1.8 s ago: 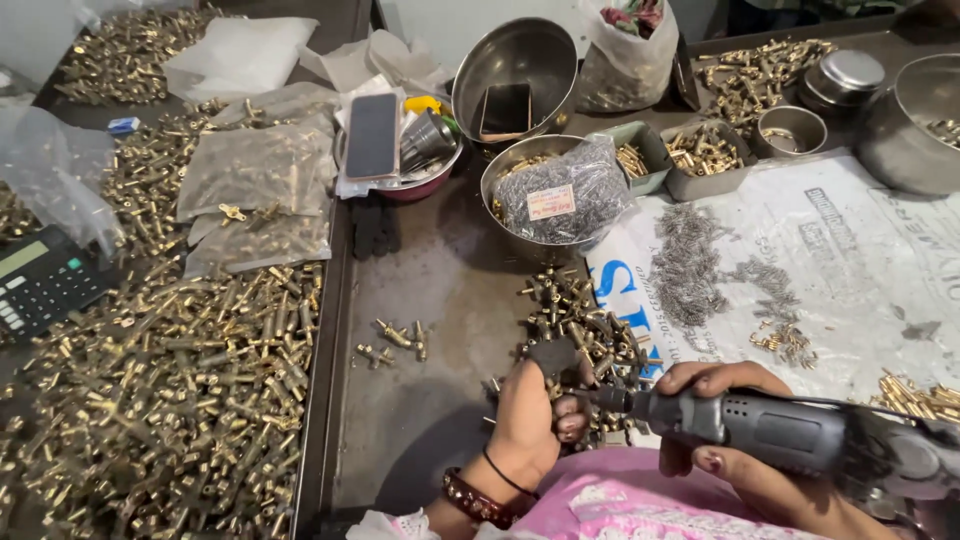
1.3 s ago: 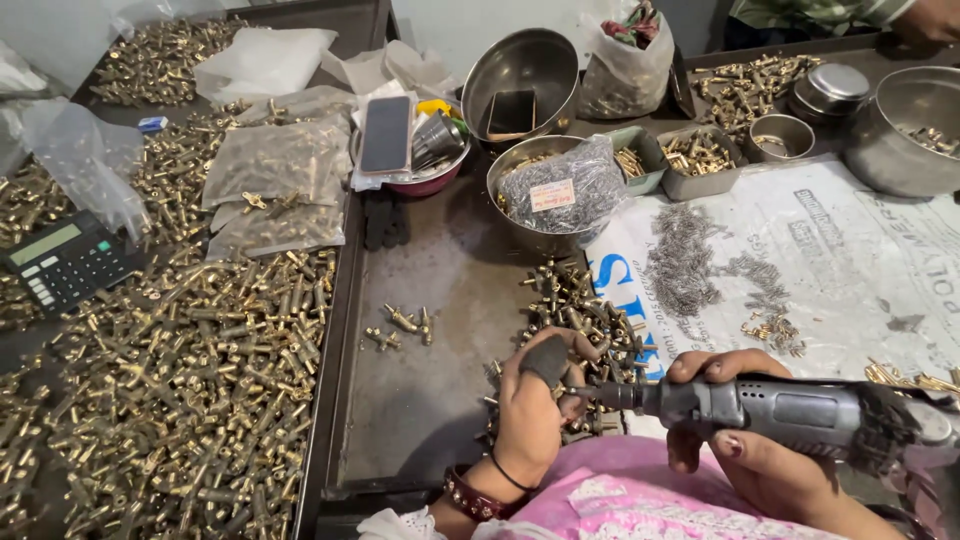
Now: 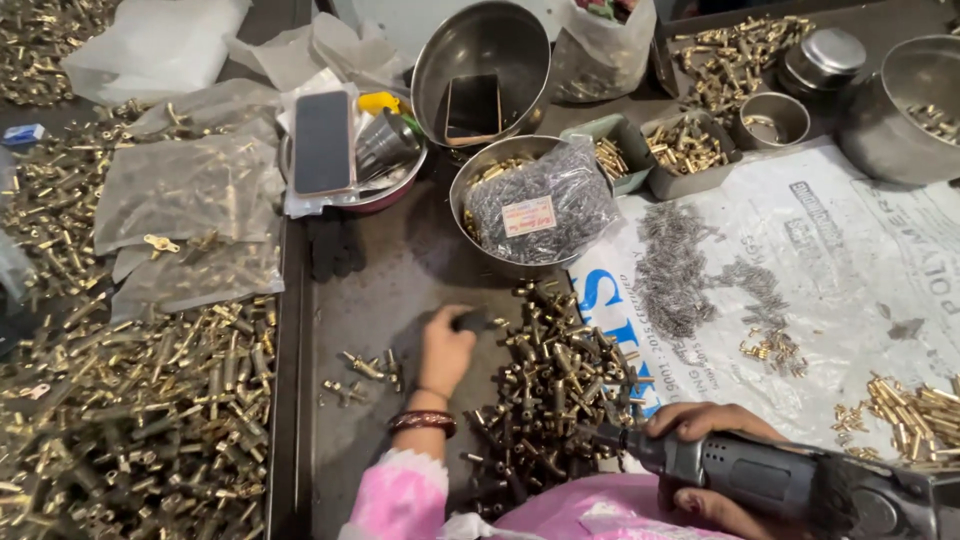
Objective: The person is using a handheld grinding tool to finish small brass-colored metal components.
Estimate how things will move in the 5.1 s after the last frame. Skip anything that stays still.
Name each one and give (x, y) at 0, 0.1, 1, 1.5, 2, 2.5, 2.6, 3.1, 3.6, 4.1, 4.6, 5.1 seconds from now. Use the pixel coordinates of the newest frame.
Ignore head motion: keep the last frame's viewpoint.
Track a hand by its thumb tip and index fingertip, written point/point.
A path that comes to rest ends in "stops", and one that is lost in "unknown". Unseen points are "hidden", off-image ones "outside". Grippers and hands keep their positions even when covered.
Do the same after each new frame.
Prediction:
gray handheld grinder: (780, 478) (778, 476) outside outside outside outside outside outside outside outside outside (743, 500)
small brass valve stem: (492, 322) (473, 346) (554, 469) (556, 476) (553, 477) (555, 483) (563, 489) (558, 477) (557, 482) (566, 487) hidden hidden
left hand: (467, 333)/(474, 313) (458, 332)/(469, 322) (538, 417)/(576, 464) (546, 427)/(579, 466) (544, 430)/(580, 466) (541, 433)/(577, 465) (548, 439)/(585, 471) (538, 427)/(579, 459) (529, 428)/(578, 455) (543, 440)/(585, 460) (330, 407)/(326, 412) (556, 322)/(551, 278)
right hand: (680, 491)/(682, 435) (684, 495)/(683, 435) outside outside outside outside outside outside outside outside outside/(710, 518) (658, 510)/(660, 459)

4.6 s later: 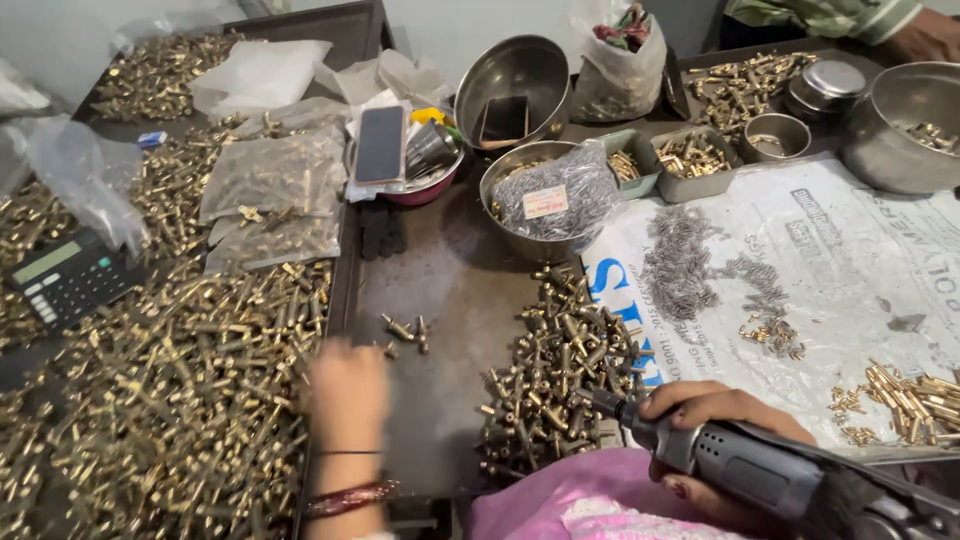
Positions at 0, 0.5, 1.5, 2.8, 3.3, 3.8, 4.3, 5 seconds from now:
gray handheld grinder: (765, 469) (718, 437) (752, 509) (631, 456) (635, 451) (649, 423) (627, 409) (639, 457)
small brass valve stem: hidden hidden (468, 363) (469, 404) (455, 409) (454, 400) (441, 400) hidden
left hand: (364, 351)/(359, 359) (566, 307)/(563, 270) (466, 375)/(450, 350) (468, 365)/(489, 391) (443, 358)/(481, 385) (433, 374)/(466, 366) (428, 373)/(451, 365) (488, 349)/(486, 331)
right hand: (678, 480)/(678, 425) (643, 449)/(646, 403) (666, 519)/(667, 459) (560, 480)/(563, 412) (570, 475)/(574, 406) (601, 430)/(591, 381) (572, 434)/(572, 375) (571, 479)/(569, 422)

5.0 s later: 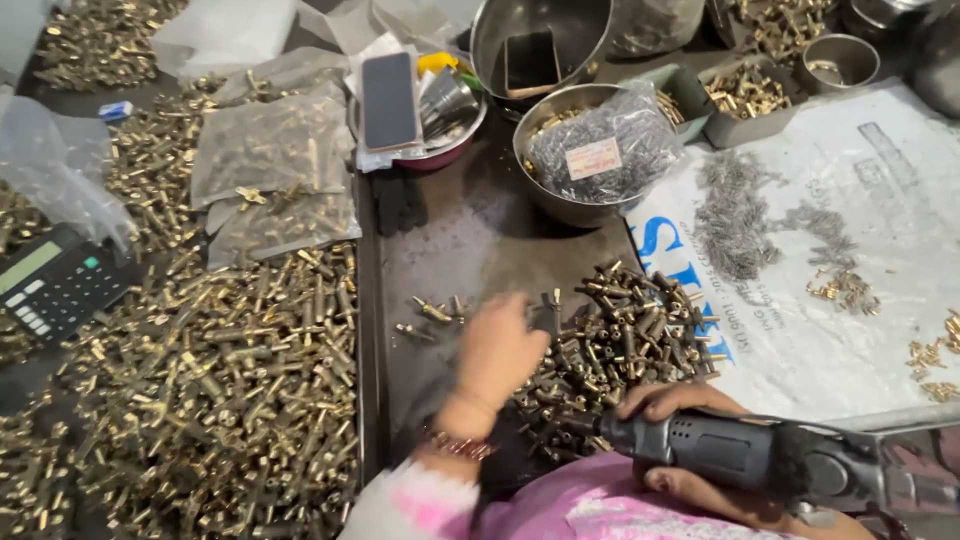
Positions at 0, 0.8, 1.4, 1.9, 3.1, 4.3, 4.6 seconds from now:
gray handheld grinder: (738, 451) (753, 364) (773, 467) (763, 454) (750, 438) (749, 350) (753, 362)
small brass valve stem: hidden (547, 333) (551, 364) (554, 368) (543, 374) (542, 364) (555, 377)
left hand: (532, 328)/(526, 308) (547, 304)/(558, 322) (542, 313)/(575, 351) (548, 327)/(579, 346) (537, 331)/(552, 354) (516, 329)/(544, 322) (535, 358)/(551, 344)
right hand: (655, 476)/(652, 416) (673, 387)/(677, 326) (681, 473)/(684, 417) (667, 459)/(678, 415) (667, 458)/(665, 405) (700, 363)/(678, 324) (713, 364)/(682, 333)

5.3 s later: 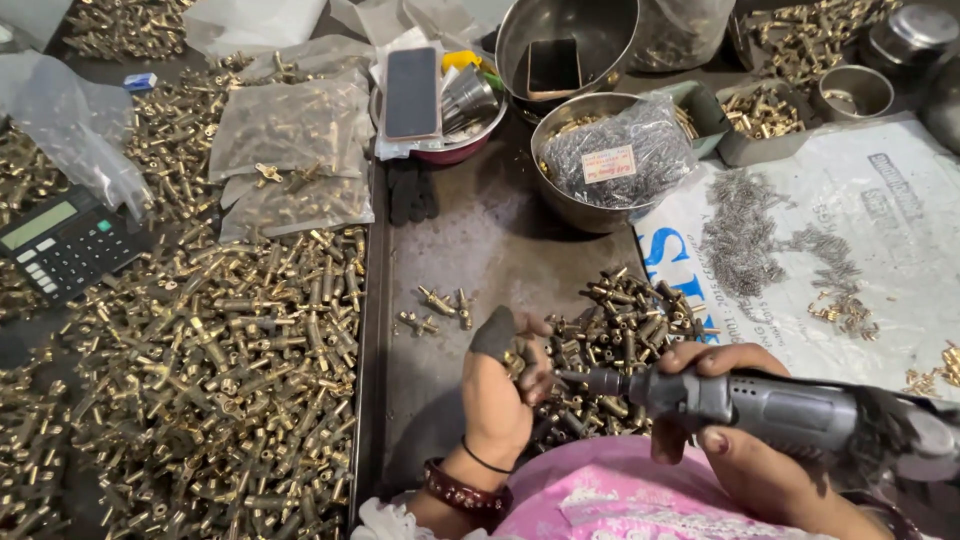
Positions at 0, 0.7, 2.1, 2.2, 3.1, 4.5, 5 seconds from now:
gray handheld grinder: (795, 415) (759, 448) (772, 456) (773, 459) (729, 442) outside (788, 494)
small brass valve stem: (516, 364) (543, 363) (516, 386) (518, 388) hidden hidden hidden
left hand: (497, 313)/(541, 333) (539, 308)/(571, 328) (492, 343)/(524, 337) (492, 337)/(526, 339) (501, 352)/(523, 338) (560, 365)/(586, 401) (322, 337)/(304, 304)
right hand: (714, 438)/(705, 367) (659, 454)/(673, 402) (655, 484)/(659, 407) (658, 480)/(656, 410) (649, 448)/(653, 391) outside/(688, 501) (689, 500)/(695, 443)

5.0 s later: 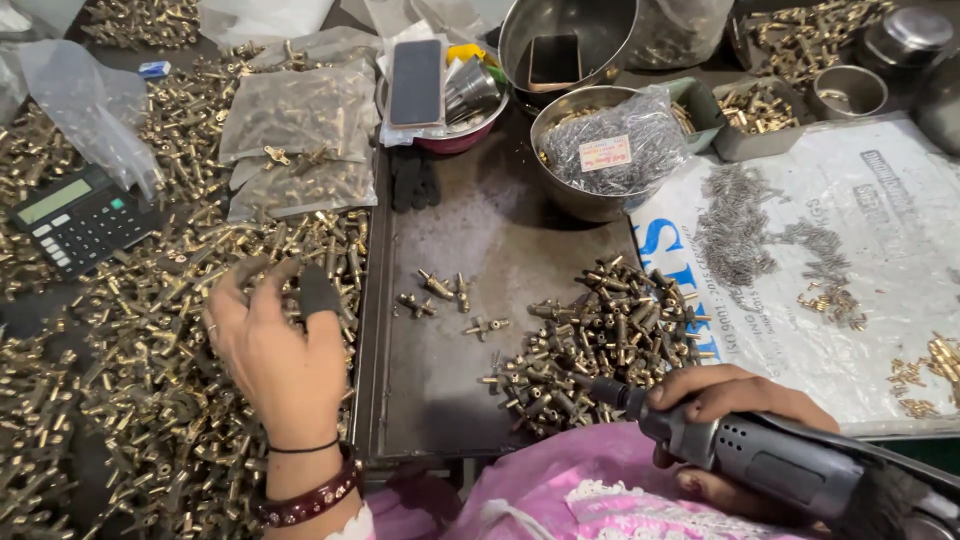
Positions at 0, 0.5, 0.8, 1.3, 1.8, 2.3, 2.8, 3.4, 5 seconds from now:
gray handheld grinder: (783, 463) (750, 437) (736, 435) (765, 451) (772, 413) (735, 405) (782, 399) (754, 425) (778, 453)
small brass valve stem: (486, 327) (483, 323) (469, 340) (537, 368) (531, 354) (520, 338) hidden hidden hidden
left hand: (331, 305)/(315, 272) (459, 339)/(460, 327) (453, 332)/(462, 315) (530, 323)/(555, 360) (513, 301)/(555, 332) (507, 299)/(532, 305) (402, 274)/(406, 230) (510, 276)/(521, 276) (423, 294)/(416, 293)
right hand: (685, 470)/(693, 415) (661, 461)/(667, 402) (653, 456)/(657, 397) (667, 465)/(675, 406) (670, 444)/(678, 366) (641, 424)/(646, 360) (677, 394)/(705, 338) (664, 426)/(680, 369) (672, 443)/(692, 395)

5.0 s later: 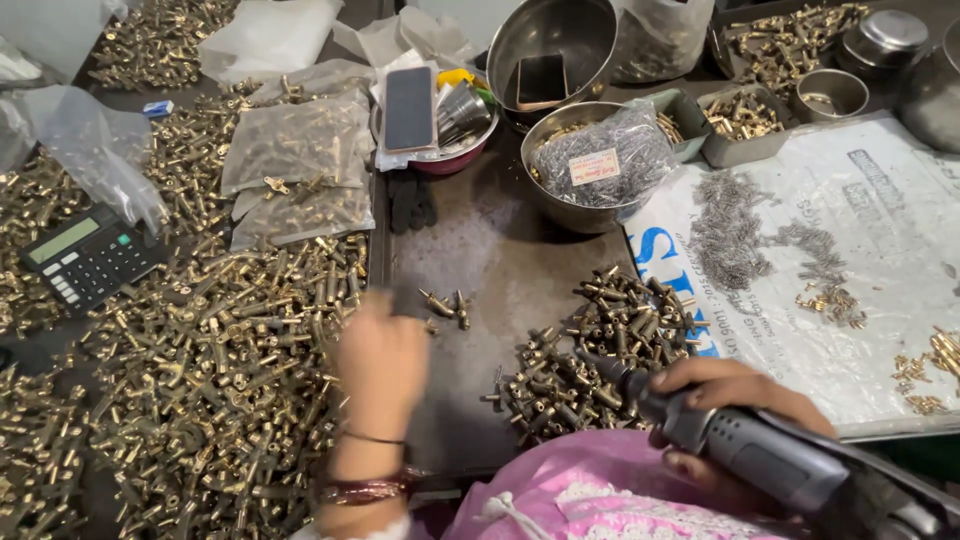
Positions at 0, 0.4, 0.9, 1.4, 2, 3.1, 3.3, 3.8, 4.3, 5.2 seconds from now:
gray handheld grinder: (777, 462) (757, 451) (729, 396) (720, 405) (770, 469) (749, 457) (741, 470) (741, 467) (754, 402) (787, 392)
small brass valve stem: hidden hidden hidden (503, 331) (544, 388) hidden hidden hidden hidden hidden
small brass valve stem: hidden hidden hidden hidden hidden hidden hidden hidden (527, 312) (555, 353)
left hand: (420, 321)/(413, 321) (545, 358)/(540, 329) (507, 331)/(502, 311) (500, 334)/(503, 321) (537, 341)/(561, 381) (438, 378)/(423, 349) (428, 379)/(423, 366) (431, 323)/(419, 290) (524, 314)/(536, 305) (559, 309)/(586, 342)
right hand: (673, 457)/(688, 408) (679, 449)/(684, 398) (656, 405)/(663, 355) (646, 416)/(653, 365) (675, 489)/(676, 429) (660, 467)/(669, 413) (649, 480)/(657, 425) (653, 479)/(660, 421) (676, 416)/(684, 363) (705, 420)/(701, 353)

